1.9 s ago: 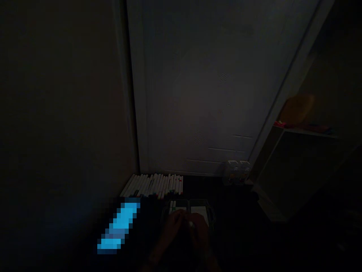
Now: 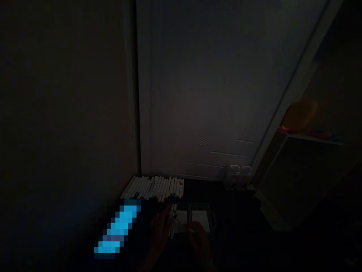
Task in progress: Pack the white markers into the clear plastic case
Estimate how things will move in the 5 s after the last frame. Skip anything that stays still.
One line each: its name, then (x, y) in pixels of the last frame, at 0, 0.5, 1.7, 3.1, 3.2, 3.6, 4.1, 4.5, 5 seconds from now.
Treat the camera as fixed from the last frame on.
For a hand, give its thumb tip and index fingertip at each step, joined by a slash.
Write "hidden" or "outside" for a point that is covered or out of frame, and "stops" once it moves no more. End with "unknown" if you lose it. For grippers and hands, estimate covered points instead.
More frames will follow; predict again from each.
left hand: (170, 219)/(172, 208) (167, 216)/(169, 212) (174, 220)/(174, 218) (172, 218)/(173, 218) (171, 218)/(173, 218) (172, 218)/(173, 217) (173, 219)/(173, 218) (173, 219)/(173, 217) (169, 218)/(169, 216)
right hand: (191, 232)/(187, 227) (189, 233)/(185, 228) (194, 225)/(191, 220) stops

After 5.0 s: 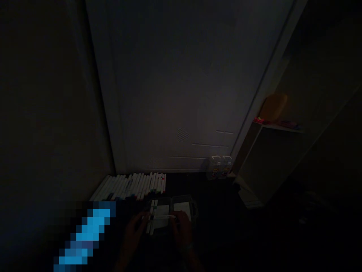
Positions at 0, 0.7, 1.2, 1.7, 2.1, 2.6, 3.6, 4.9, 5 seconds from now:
right hand: (175, 218)/(171, 215) (174, 218)/(171, 214) (175, 216)/(173, 212) (178, 214)/(174, 211) (179, 214)/(175, 209) (179, 214)/(176, 209) (179, 215)/(176, 209) (180, 214)/(175, 212) (179, 214)/(175, 212)

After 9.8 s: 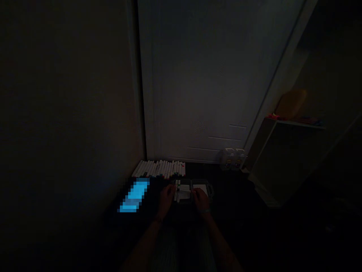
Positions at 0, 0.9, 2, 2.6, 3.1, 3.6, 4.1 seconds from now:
white marker: (183, 190) (190, 197) (189, 188) (187, 192) (186, 193) (188, 192) (190, 188)
left hand: (176, 187)/(177, 188) (195, 198)/(196, 195) (177, 185)/(177, 185) (185, 199)/(188, 191) (182, 200)/(186, 193) (184, 197)/(186, 195) (182, 192)/(184, 189)
right hand: (194, 192)/(192, 191) (192, 196)/(190, 195) (194, 193)/(195, 184) (189, 194)/(187, 191) (185, 197)/(184, 194) (188, 195)/(187, 193) (200, 189)/(198, 187)

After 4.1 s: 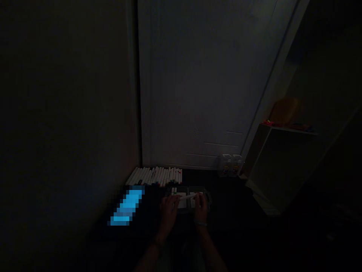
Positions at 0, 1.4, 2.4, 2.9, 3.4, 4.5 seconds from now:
white marker: (187, 196) (184, 199) (182, 197) (182, 196) (178, 199) (178, 198)
left hand: (179, 201)/(181, 197) (173, 199)/(175, 198) (167, 198)/(168, 195) (175, 203)/(176, 194) (173, 200)/(175, 193) (176, 202)/(179, 195)
right hand: (198, 197)/(195, 195) (196, 198)/(194, 198) (194, 199)/(192, 197) (186, 202)/(186, 199) (179, 213)/(177, 206) (179, 212)/(177, 205)

